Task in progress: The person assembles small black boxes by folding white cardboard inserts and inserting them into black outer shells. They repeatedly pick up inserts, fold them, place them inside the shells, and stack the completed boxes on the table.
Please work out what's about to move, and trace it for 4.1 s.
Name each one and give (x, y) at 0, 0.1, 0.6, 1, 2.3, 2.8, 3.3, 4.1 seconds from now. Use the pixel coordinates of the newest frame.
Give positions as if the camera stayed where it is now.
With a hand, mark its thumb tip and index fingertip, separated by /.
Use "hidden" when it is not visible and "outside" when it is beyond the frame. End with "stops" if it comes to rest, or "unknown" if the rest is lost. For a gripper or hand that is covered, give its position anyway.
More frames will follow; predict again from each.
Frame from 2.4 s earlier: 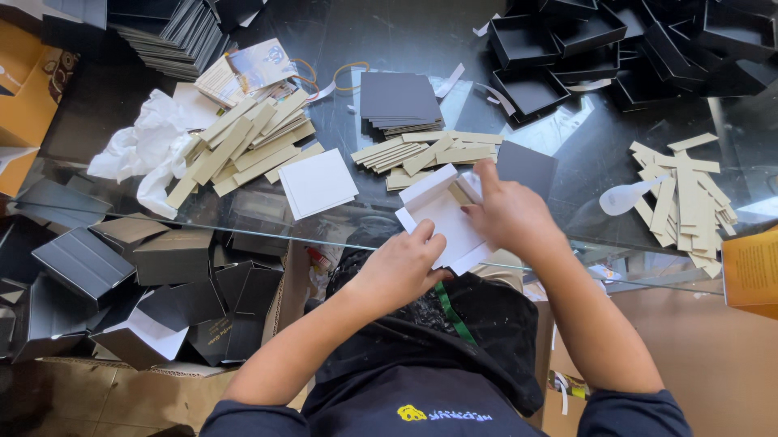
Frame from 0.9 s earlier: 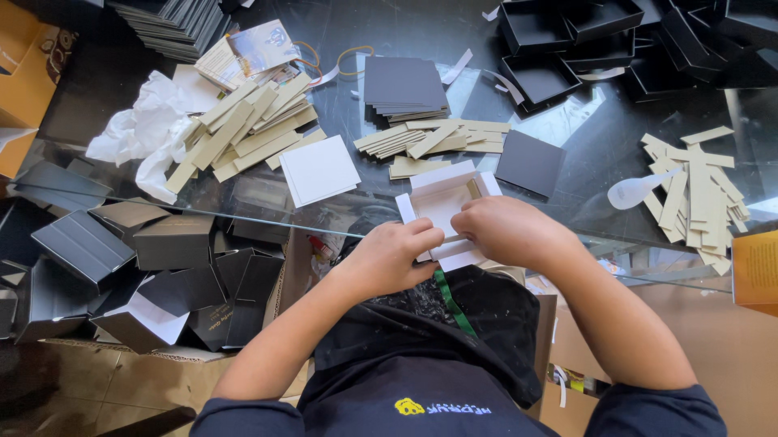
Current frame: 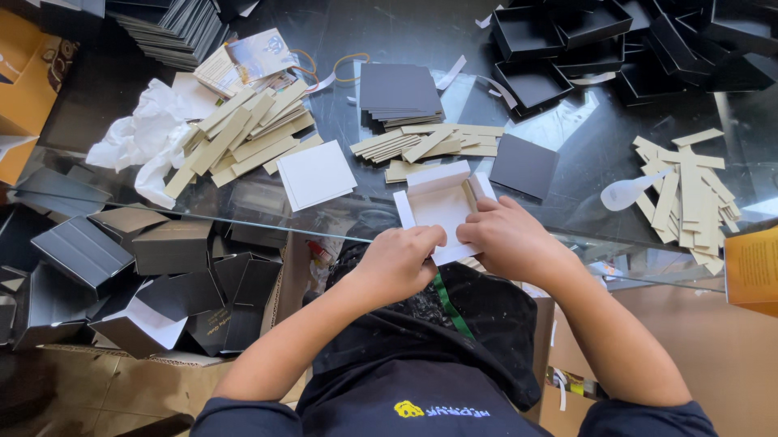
small black box with white interior: (445, 214) (444, 214) (465, 209) (466, 207) (405, 190) (415, 207) (419, 219) (422, 219)
beige cardboard strip: hidden hidden hidden hidden (448, 144) (467, 123) (422, 224) (425, 246)
left hand: (427, 261)/(440, 246) (425, 261)/(440, 248) (423, 238)/(432, 191) (426, 230)/(425, 204) (378, 246)/(385, 222) (408, 262)/(398, 233) (399, 268)/(406, 219) (396, 263)/(405, 247)
right hand: (478, 255)/(472, 248) (476, 253)/(475, 250) (437, 277)/(442, 229) (487, 217)/(546, 193) (453, 157)/(456, 149) (494, 130)/(489, 132) (458, 224)/(456, 229) (454, 236)/(453, 243)

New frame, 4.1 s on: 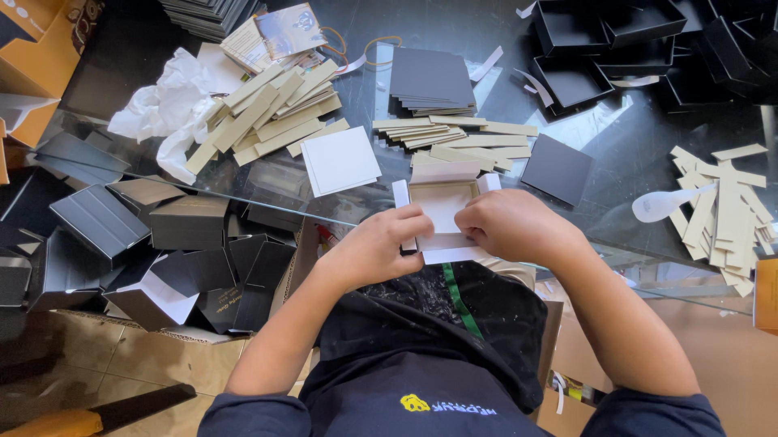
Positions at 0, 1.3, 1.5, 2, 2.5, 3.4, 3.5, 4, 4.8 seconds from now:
small black box with white interior: (445, 214) (445, 213) (446, 212) (444, 190) (441, 191) (442, 186) (444, 186) (461, 204) (465, 194)
left hand: (415, 257)/(425, 242) (420, 259)/(420, 257) (420, 257)/(415, 258) (436, 227)/(434, 224) (431, 223)/(432, 220) (436, 229)/(434, 234) (440, 233)/(442, 234) (451, 259)/(439, 243) (452, 234)/(458, 217)
right hand: (475, 233)/(474, 240) (470, 251)/(467, 242) (471, 249)/(479, 246) (477, 214)/(476, 219) (466, 210)/(470, 188) (468, 229)/(471, 222) (469, 230)/(471, 225) (497, 251)/(490, 232) (489, 209)/(485, 206)

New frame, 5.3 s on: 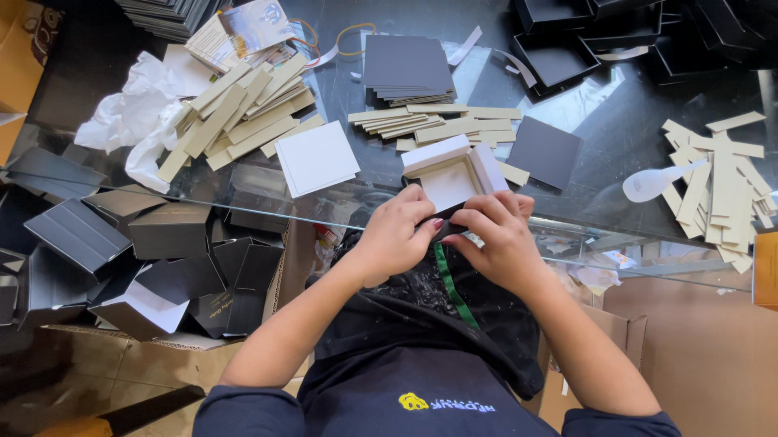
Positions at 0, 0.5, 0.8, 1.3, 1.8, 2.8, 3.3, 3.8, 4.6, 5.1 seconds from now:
small black box with white interior: (452, 185) (454, 184) (454, 183) (456, 183) (454, 199) (458, 196) (461, 200) (450, 207) stops
left hand: (441, 222)/(426, 228) (440, 220)/(429, 223) (453, 246)/(440, 230) (438, 235)/(442, 225) (434, 247)/(428, 243) (441, 225)/(431, 220) (429, 240)/(435, 239) (452, 256)/(434, 236) (430, 230)/(440, 211) (431, 238)/(440, 234)
right hand: (446, 235)/(454, 220) (479, 221)/(482, 209) (480, 219)/(480, 210) (467, 228)/(470, 224) (481, 231)/(487, 227) (458, 234)/(461, 224) (463, 237)/(469, 235) (461, 273)/(462, 237) (470, 213)/(474, 224) (462, 238)/(465, 235)

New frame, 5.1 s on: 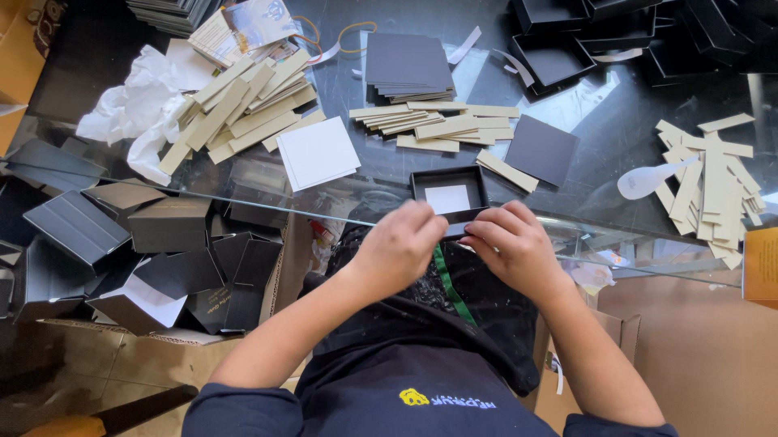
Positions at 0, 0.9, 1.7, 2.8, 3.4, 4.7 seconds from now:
translucent glue bottle: (642, 181) (642, 181) (490, 197) (508, 206) (486, 195) (643, 170)
left hand: (432, 233)/(440, 230) (461, 253)/(433, 214) (454, 251)/(433, 209) (454, 256)/(432, 212) (455, 256)/(432, 210) (451, 255)/(430, 218)
right hand: (463, 233)/(465, 231) (647, 196)/(704, 184) (506, 204)/(496, 191) (530, 216)/(521, 205) (499, 204)/(495, 186) (523, 180)/(566, 136)

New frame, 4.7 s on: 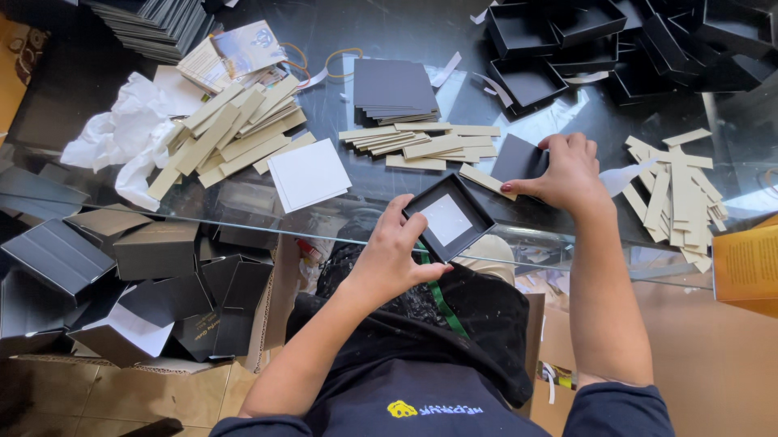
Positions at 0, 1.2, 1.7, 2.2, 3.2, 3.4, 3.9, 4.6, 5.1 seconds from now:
black square card: (521, 161) (494, 197) (489, 191) (504, 193) (556, 126) (510, 120) (497, 130) (515, 158) (489, 197)
black square card: hidden hidden (491, 251) (491, 251) (517, 149) (500, 151) (491, 146) (478, 140) (478, 140)
right hand: (506, 193)/(544, 150) (519, 182)/(521, 178) (517, 177)/(521, 174) (535, 201)/(532, 206) (581, 148)/(582, 156) (535, 128)/(536, 132) (528, 131)/(529, 127) (547, 138)/(549, 130) (515, 176)/(513, 158)

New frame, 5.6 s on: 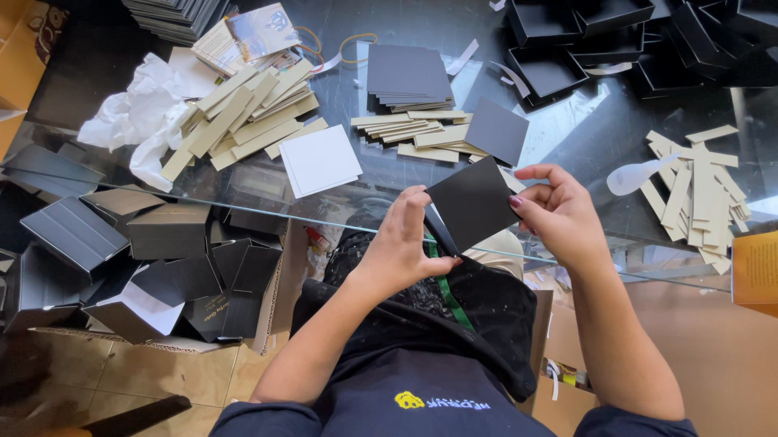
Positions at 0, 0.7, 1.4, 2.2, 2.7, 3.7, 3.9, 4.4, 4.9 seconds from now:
small black box with white interior: (459, 216) (458, 214) (459, 215) (455, 214) (456, 219) (461, 214) (471, 218) (469, 207) (484, 204)
black square card: (472, 204) (463, 210) (459, 213) (454, 215) (452, 227) (457, 228) (468, 223) (466, 212) (482, 209)
left hand: (453, 260)/(431, 205) (452, 259)/(432, 197) (452, 265)/(438, 207) (454, 263)/(436, 204) (428, 215)/(434, 193) (440, 217)/(445, 205) (441, 223)/(447, 188) (448, 217)/(448, 206) (456, 212)/(462, 185)
right hand: (514, 203)/(519, 175) (501, 206)/(497, 187) (482, 212)/(481, 196) (466, 207)/(464, 185) (459, 221)/(459, 200) (454, 216)/(452, 194) (486, 228)/(495, 209) (467, 202)/(475, 183) (485, 211)/(490, 191)

